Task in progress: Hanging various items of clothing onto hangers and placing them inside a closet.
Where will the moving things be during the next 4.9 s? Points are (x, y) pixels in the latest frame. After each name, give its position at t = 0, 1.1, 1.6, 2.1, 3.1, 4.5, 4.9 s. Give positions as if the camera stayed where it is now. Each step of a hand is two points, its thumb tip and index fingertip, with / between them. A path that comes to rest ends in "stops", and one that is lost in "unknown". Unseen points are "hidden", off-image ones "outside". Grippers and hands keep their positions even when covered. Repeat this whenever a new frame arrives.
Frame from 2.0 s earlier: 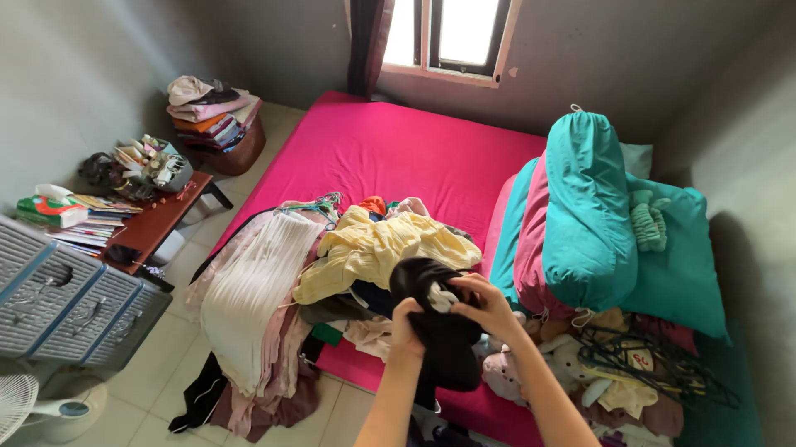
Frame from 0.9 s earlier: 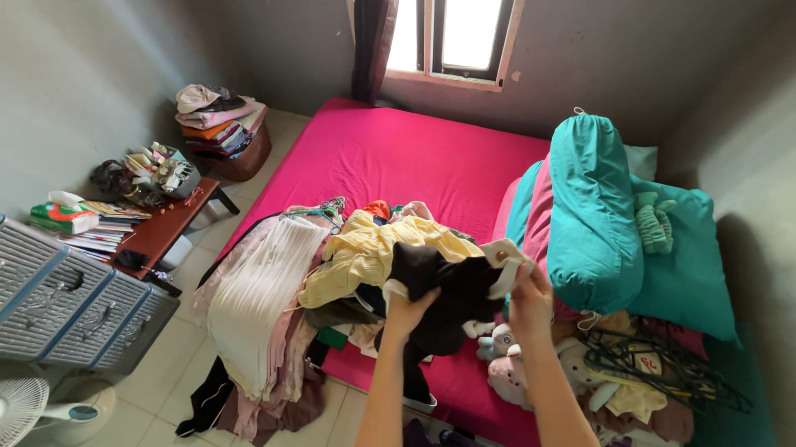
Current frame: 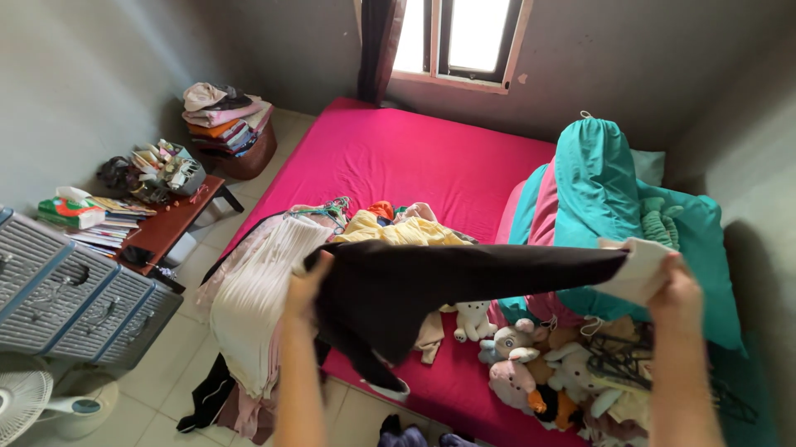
black cardigan with white collar: (404, 286) (429, 295) (478, 264) (470, 255) (472, 316) (406, 299) (395, 295)
left hand: (329, 253)/(324, 243) (422, 251)/(419, 228) (393, 267)/(396, 254) (376, 253)/(374, 237) (435, 348)/(455, 305) (371, 225)/(374, 201) (330, 229)/(339, 204)
right hand: (679, 250)/(655, 248) (451, 247)/(452, 235) (524, 212)/(527, 200) (565, 194)/(564, 188) (523, 206)/(512, 201) (461, 284)/(464, 277) (488, 267)/(486, 267)

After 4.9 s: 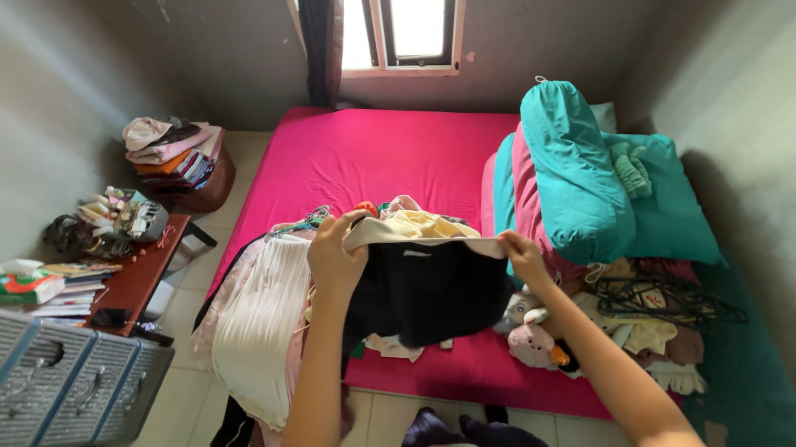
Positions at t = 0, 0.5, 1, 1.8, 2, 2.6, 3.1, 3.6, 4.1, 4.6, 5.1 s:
black cardigan with white collar: (425, 288) (458, 285) (523, 297) (570, 263) (574, 274) (574, 268) (579, 268) (584, 268) (553, 273) (505, 278) (477, 283)
black plastic hanger: hidden hidden hidden hidden hidden (626, 273) (650, 270) (649, 252) (619, 211) (600, 237) (588, 242)
left hand: (357, 237)/(362, 210) (372, 239)/(379, 218) (470, 251)/(459, 249) (543, 245)/(545, 241) (551, 262)/(552, 258) (561, 270)/(560, 266) (565, 265)/(561, 258) (573, 260)/(559, 247) (532, 237)/(514, 216) (489, 227)/(477, 216) (479, 228)/(466, 216)
right hand: (499, 240)/(496, 241) (523, 261)/(534, 257) (600, 260)/(595, 255) (650, 313)/(644, 317) (628, 305)/(632, 298) (644, 287)/(644, 282) (662, 288)/(656, 278) (624, 279)/(624, 264) (637, 234)/(672, 203) (653, 259)/(635, 252) (658, 254)/(628, 235)

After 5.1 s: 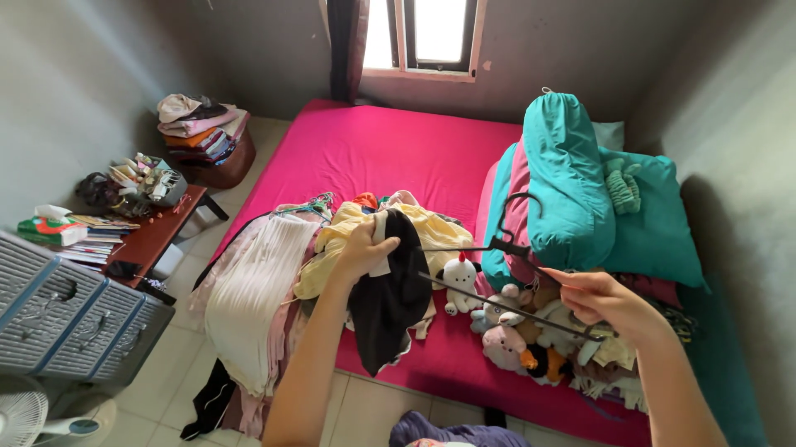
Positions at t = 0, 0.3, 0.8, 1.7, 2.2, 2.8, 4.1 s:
black cardigan with white collar: (388, 296) (397, 302) (413, 300) (425, 282) (439, 251) (473, 279) (481, 281)
black plastic hanger: (504, 271) (466, 272) (445, 260) (416, 242) (448, 220) (484, 242) (507, 231)
left hand: (397, 240)/(391, 227) (418, 251)/(412, 243) (441, 246)/(434, 238) (408, 237)/(395, 239) (434, 216)/(420, 209) (414, 230)/(415, 223) (447, 258)/(450, 250)
right hand: (567, 294)/(544, 270) (513, 293)/(493, 271) (514, 273)/(488, 268) (491, 228)/(484, 231) (482, 218)/(479, 186) (485, 209)/(493, 204) (507, 196)/(515, 194)

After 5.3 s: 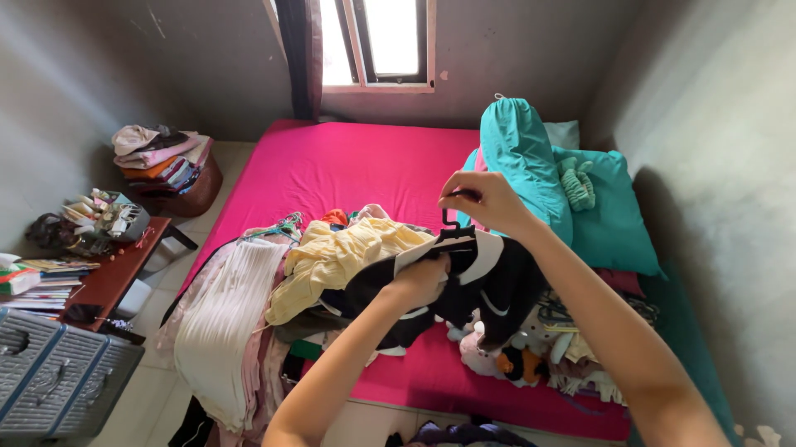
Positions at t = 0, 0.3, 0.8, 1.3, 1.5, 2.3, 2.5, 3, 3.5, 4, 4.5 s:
black cardigan with white collar: (454, 292) (442, 297) (417, 319) (408, 315) (409, 314) (394, 315) (395, 311) (397, 313) (404, 321) (414, 326) (414, 336)
black plastic hanger: (456, 243) (438, 238) (396, 278) (383, 283) (381, 281) (363, 288) (366, 287) (370, 291) (374, 299) (382, 300) (390, 301)
left hand: (439, 283)/(446, 269) (442, 291)/(437, 281) (429, 306)/(425, 296) (418, 311)/(413, 302) (412, 311)/(407, 302) (406, 315)/(401, 306) (410, 313)/(405, 304) (414, 311)/(409, 302) (416, 317)/(411, 310) (416, 319)/(416, 306) (418, 326)/(417, 323)
right hand: (442, 206)/(445, 201) (467, 204)/(472, 184) (446, 311)/(442, 307) (431, 312)/(429, 304) (421, 311)/(422, 304) (422, 303)/(417, 299) (421, 305)/(416, 301) (426, 307)/(420, 304) (427, 319)/(421, 312) (428, 320)/(422, 313) (431, 324)/(428, 321)

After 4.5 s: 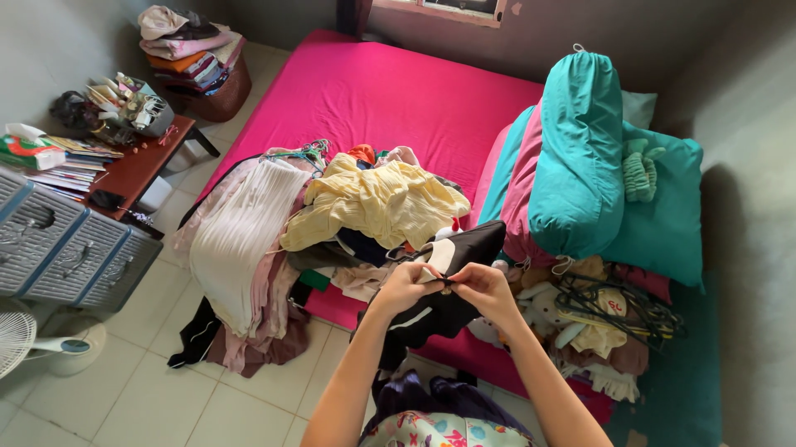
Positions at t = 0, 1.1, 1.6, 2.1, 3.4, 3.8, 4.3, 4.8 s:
black cardigan with white collar: (435, 296) (426, 296) (442, 268) (457, 255) (465, 252) (484, 269) (492, 323) (463, 435)
black plastic hanger: (417, 255) (412, 255) (436, 228) (465, 206) (469, 194) (495, 205) (480, 251) (435, 377)
left hand: (442, 286)/(440, 283) (446, 294)/(443, 287) (397, 248)/(388, 226) (404, 216)/(397, 203) (378, 203)/(367, 195) (407, 229)/(400, 218) (399, 329)/(382, 313) outside
right hand: (456, 288)/(453, 284) (458, 233)/(464, 229) (496, 233)/(503, 230) (525, 214)/(529, 207) (589, 201)/(582, 188) (552, 216)/(547, 196) (541, 229)/(542, 211) (511, 339)/(503, 327)

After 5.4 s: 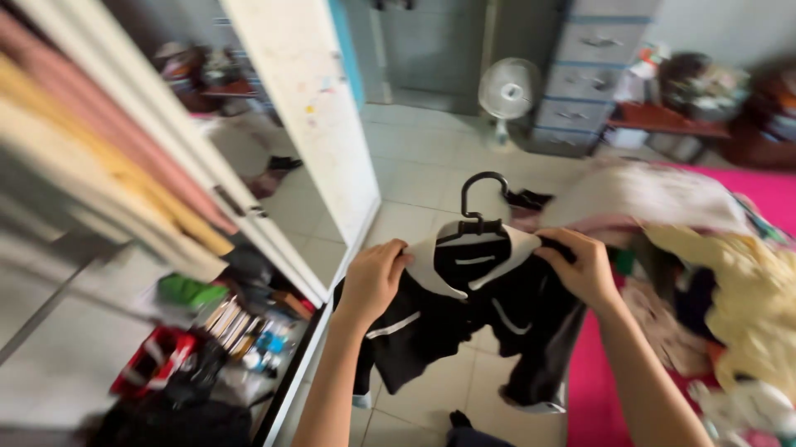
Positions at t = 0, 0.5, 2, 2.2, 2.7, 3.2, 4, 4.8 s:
black cardigan with white collar: (463, 310) (359, 306) (271, 357) (238, 373) (235, 353) (234, 333) (15, 210) outside
black plastic hanger: (478, 240) (338, 250) (216, 280) (193, 288) (181, 300) (171, 270) outside hidden
left hand: (409, 257)/(404, 250) (283, 286)/(277, 284) (168, 256)/(192, 247) (139, 259)/(177, 246) (116, 270)/(170, 251) (158, 302)/(132, 293) outside outside
right hand: (541, 253)/(542, 235) (414, 232)/(409, 216) (261, 223)/(260, 198) (256, 300)/(254, 292) (265, 341)/(262, 325) (266, 304)/(264, 295) outside outside

